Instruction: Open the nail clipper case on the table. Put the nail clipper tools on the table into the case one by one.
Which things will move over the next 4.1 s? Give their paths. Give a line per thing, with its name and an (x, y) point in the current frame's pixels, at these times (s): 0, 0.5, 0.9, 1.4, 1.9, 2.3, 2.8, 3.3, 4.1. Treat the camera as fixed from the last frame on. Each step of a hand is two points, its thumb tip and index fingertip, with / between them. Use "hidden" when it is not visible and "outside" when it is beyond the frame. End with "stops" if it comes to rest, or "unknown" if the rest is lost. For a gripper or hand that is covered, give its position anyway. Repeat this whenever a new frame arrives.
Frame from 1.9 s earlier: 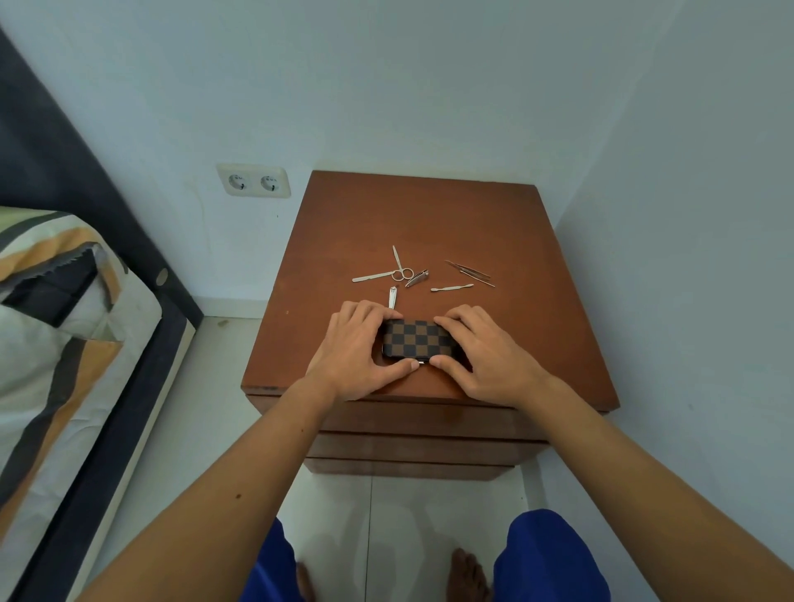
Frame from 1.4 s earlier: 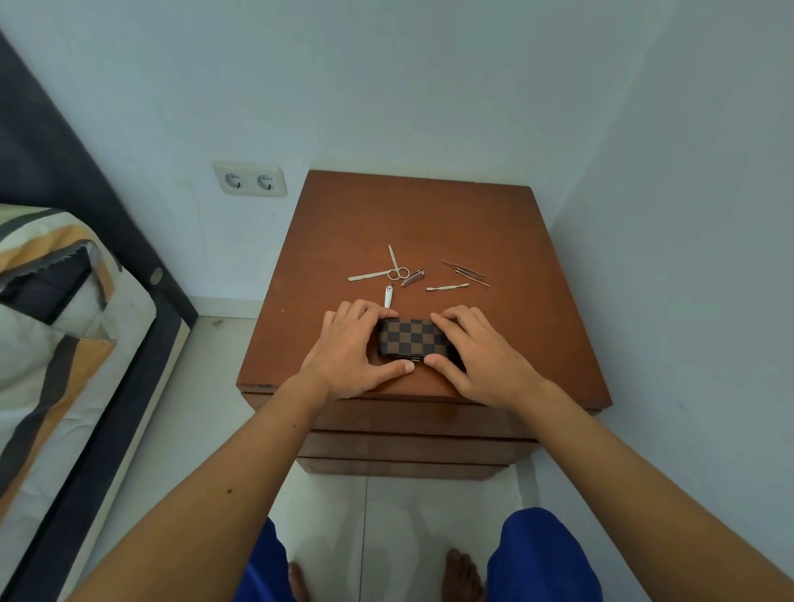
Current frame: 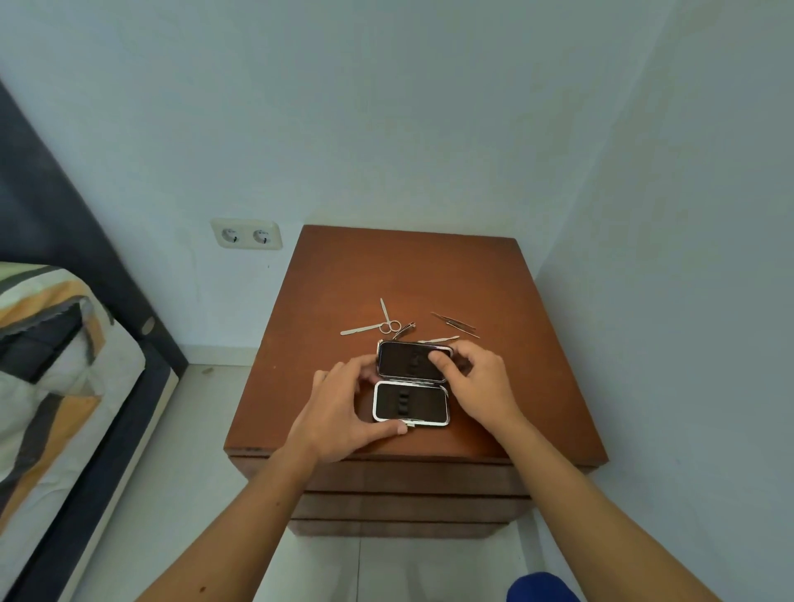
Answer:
checkered manicure case: (412, 384) (426, 412) (423, 419) (403, 413) stops
silver nail clipper: (404, 330) (404, 330) (404, 330) (404, 330) (404, 330) (404, 332) (397, 344) (383, 381) (372, 388)
left hand: (408, 429)/(384, 358) (392, 434)/(376, 399) (389, 440)/(373, 392) (376, 445)/(360, 386) stops
right hand: (435, 352)/(436, 355) (456, 400)/(468, 404) (453, 445)/(457, 417) (430, 450)/(438, 418) (431, 376)/(437, 360) (413, 330)/(409, 321) (412, 353)/(415, 343) (395, 374)/(386, 367) (378, 382)/(373, 375)

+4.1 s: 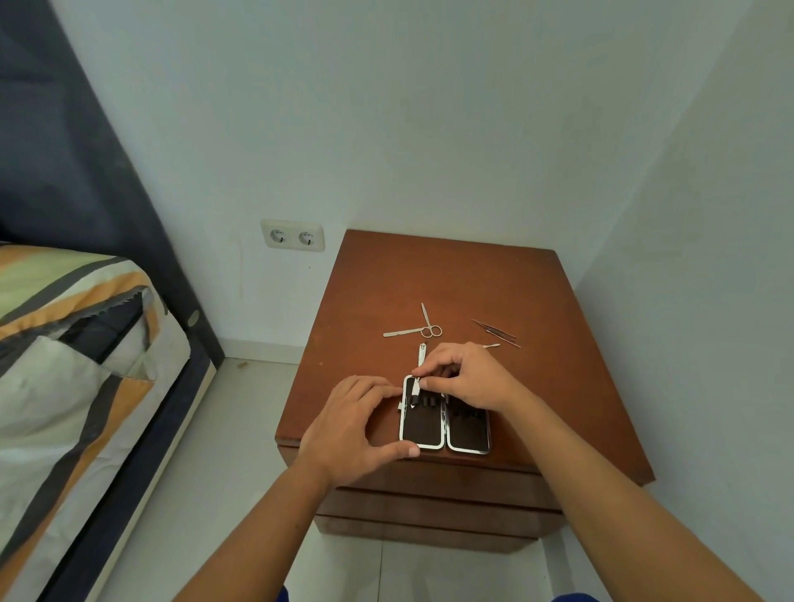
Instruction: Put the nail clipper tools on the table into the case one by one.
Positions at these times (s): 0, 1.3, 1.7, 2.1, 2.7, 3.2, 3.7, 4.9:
silver nail clipper: (422, 354) (422, 356) (440, 361) (432, 386) (435, 399) (434, 402) (432, 395) (432, 395)
small silver scissors: (428, 323) (428, 323) (428, 323) (428, 323) (428, 323) (428, 323) (428, 323) (448, 323)
right hand: (420, 383)/(415, 376) (418, 361)/(419, 343) (434, 363)/(438, 344) (429, 384)/(428, 366) (427, 409)/(433, 383) (429, 415)/(434, 384) (438, 383)/(441, 360) (445, 341)/(448, 335)

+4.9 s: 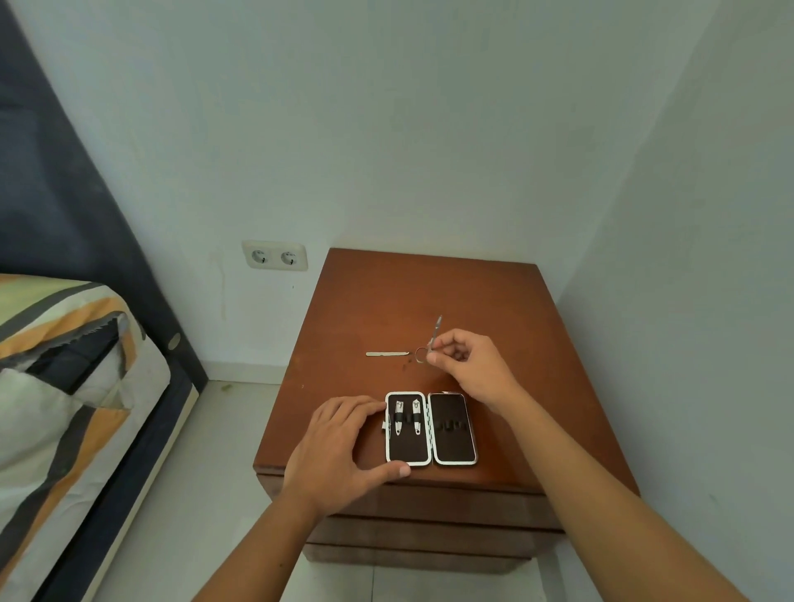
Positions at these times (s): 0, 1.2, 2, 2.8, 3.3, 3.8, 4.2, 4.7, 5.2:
small silver scissors: (431, 341) (415, 463) (413, 455) (410, 458) (409, 458) (412, 452) (410, 439) stops
right hand: (428, 360)/(431, 353) (425, 465)/(409, 437) (420, 457)/(403, 425) (406, 472)/(408, 428) (407, 476)/(402, 434) (415, 471)/(412, 455) (411, 457)/(409, 438) (420, 453)/(420, 437) (406, 447)/(406, 391)

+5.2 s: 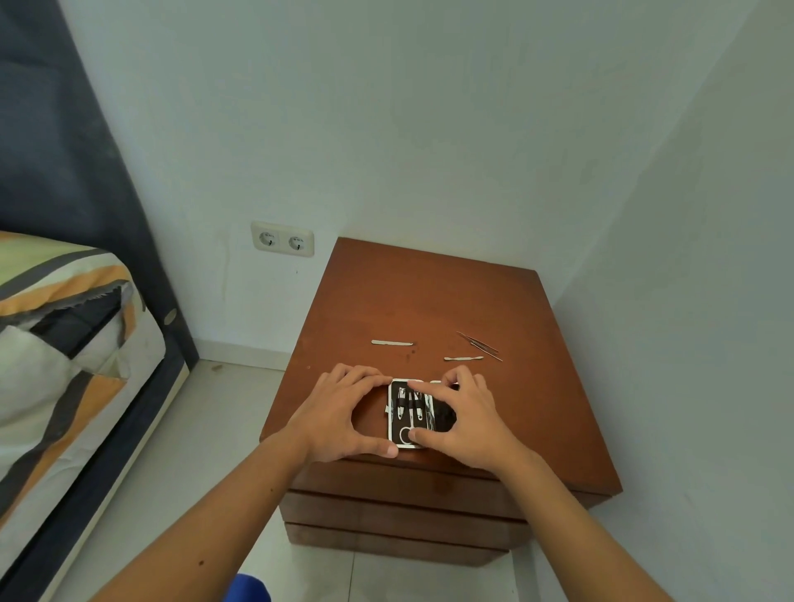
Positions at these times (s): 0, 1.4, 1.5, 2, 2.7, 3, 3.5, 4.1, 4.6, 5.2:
metal tweezers: (486, 353) (483, 347) (483, 348) (486, 354) (452, 364) (455, 385) (452, 395) (450, 413) stops
right hand: (408, 431)/(410, 380) (492, 353)/(490, 342) (490, 352)/(487, 343) (500, 349)/(496, 350) (473, 357)/(474, 349) (468, 363)/(466, 357) (456, 371)/(452, 367) (446, 397)/(443, 379) (453, 386)/(450, 376) (450, 358)/(448, 360)

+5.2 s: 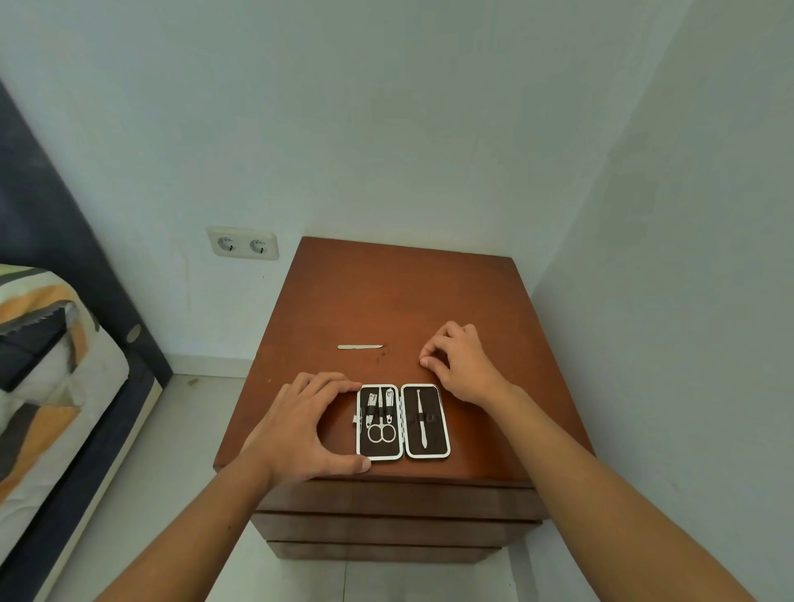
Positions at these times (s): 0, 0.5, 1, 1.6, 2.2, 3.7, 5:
metal cuticle pusher: (424, 357) (431, 359) (440, 367) (442, 364) (431, 392) (438, 417) (435, 421)
right hand: (423, 358)/(421, 360) (436, 359)/(426, 356) (440, 372)/(440, 366) (437, 366)/(440, 346) (426, 396)/(425, 369) (436, 431)/(431, 391) (375, 346)/(376, 344)

